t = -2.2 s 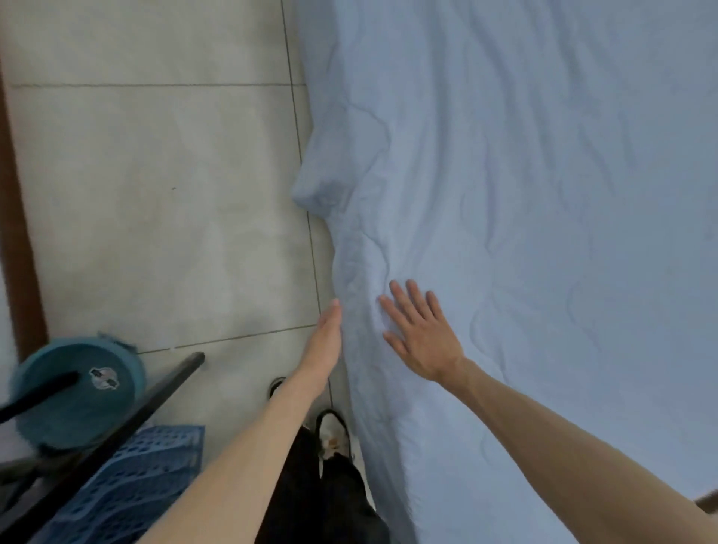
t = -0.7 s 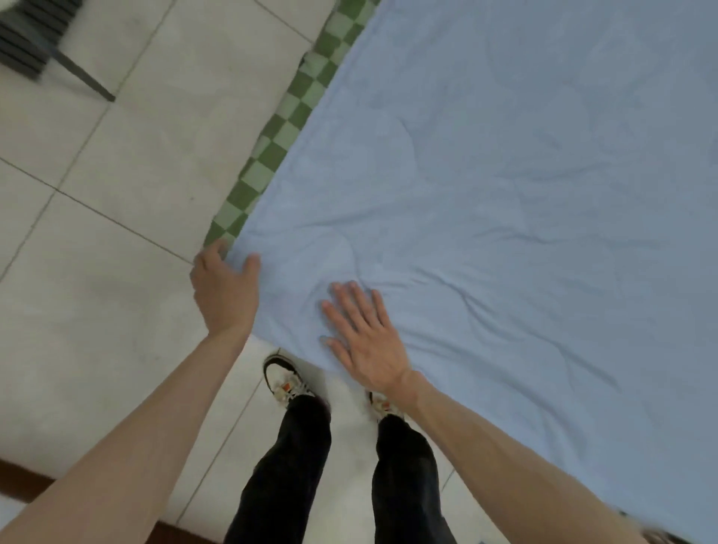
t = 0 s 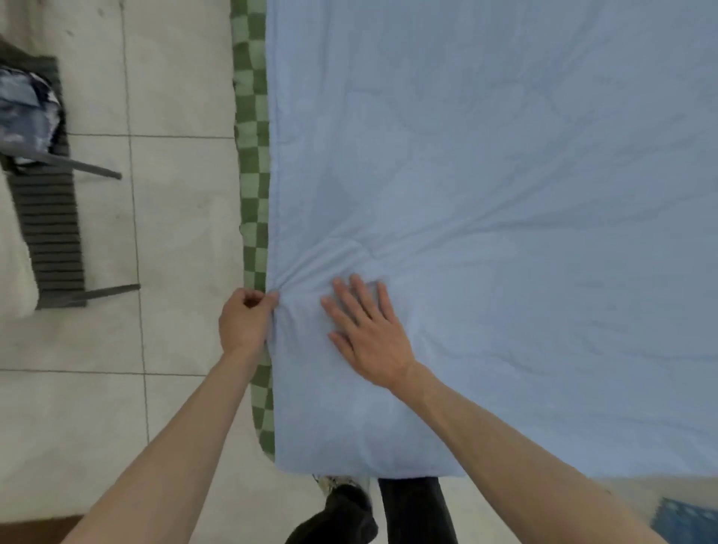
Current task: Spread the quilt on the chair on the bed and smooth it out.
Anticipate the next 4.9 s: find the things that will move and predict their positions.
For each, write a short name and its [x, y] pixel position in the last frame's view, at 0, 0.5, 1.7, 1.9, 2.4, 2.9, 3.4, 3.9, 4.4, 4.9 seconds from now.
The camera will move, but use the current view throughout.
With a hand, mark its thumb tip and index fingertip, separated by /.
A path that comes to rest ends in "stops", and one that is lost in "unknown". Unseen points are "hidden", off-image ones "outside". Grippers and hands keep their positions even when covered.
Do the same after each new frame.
light blue quilt: [494, 224] [471, 179] outside outside outside outside outside outside outside outside
left hand: [277, 289]/[268, 298] [283, 134]/[272, 146] outside outside outside outside outside outside outside outside
right hand: [337, 329]/[333, 293] [368, 170]/[408, 154] outside outside outside outside outside outside outside/[244, 23] outside

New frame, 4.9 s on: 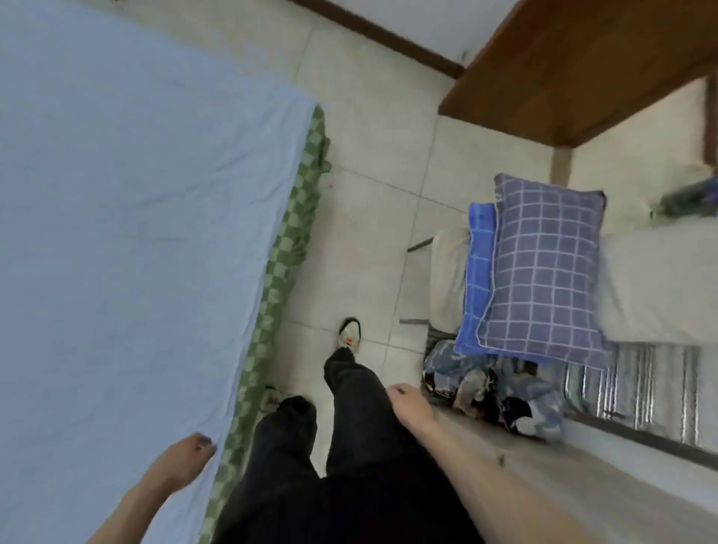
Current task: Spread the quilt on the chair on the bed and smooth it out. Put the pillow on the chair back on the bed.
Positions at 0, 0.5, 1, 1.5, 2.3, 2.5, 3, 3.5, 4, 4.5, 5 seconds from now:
gray-purple grid pillow: [545, 269] [545, 269] [545, 269] [544, 255] [494, 303] [419, 413] outside outside outside outside outside
left hand: [211, 444]/[209, 444] [417, 291]/[413, 299] [534, 236]/[519, 249] [532, 232]/[522, 256] [495, 302]/[452, 306] [409, 486]/[367, 462] outside outside outside outside outside
right hand: [390, 390]/[386, 395] [540, 372]/[536, 383] [652, 284]/[636, 291] [596, 270]/[576, 285] [557, 276]/[536, 280] [471, 359]/[452, 352] outside outside outside outside outside

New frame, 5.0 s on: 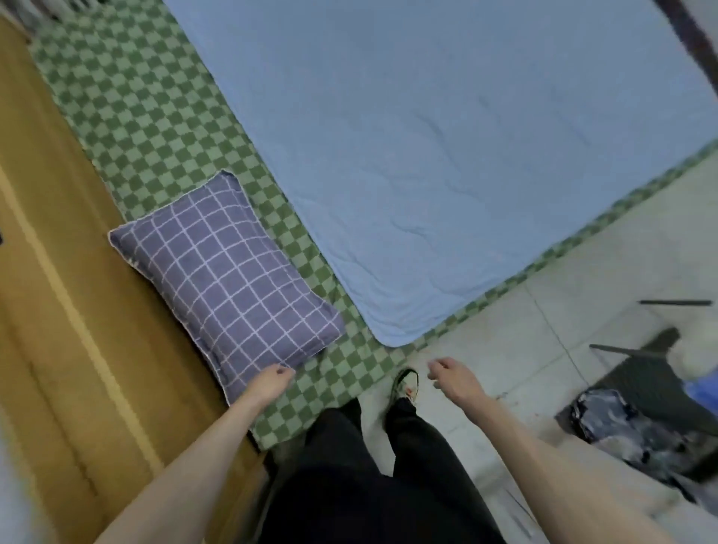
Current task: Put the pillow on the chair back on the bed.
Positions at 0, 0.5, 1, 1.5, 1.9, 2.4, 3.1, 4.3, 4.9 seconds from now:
blue pillow with colored stripes: [705, 390] [705, 390] [705, 390] [705, 390] [705, 390] outside outside outside outside
left hand: [295, 370]/[293, 380] [499, 378]/[484, 385] [604, 351]/[590, 357] outside outside outside outside outside outside
right hand: [430, 363]/[426, 373] [600, 523]/[601, 531] outside outside outside outside outside outside outside

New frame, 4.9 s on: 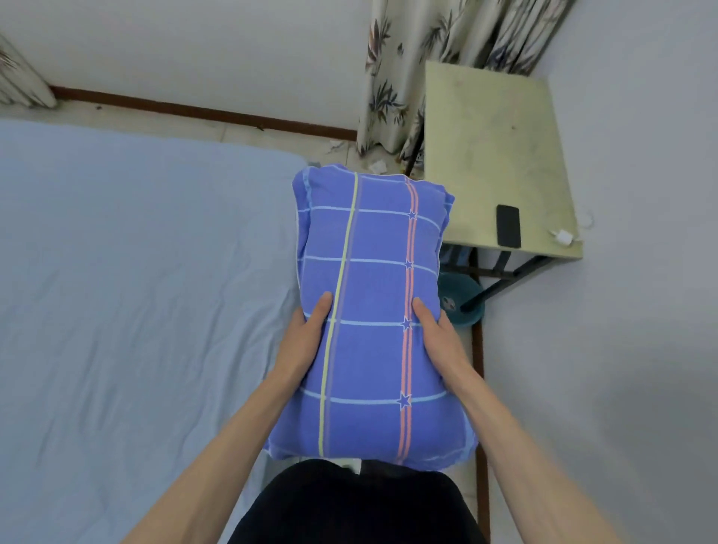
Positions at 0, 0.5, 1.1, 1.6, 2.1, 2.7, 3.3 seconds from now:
blue pillow with colored stripes: [368, 316] [320, 131] outside outside outside outside outside
left hand: [328, 293]/[325, 300] [281, 92]/[281, 129] outside outside outside outside outside
right hand: [414, 300]/[413, 300] [344, 87]/[343, 105] outside outside outside outside outside

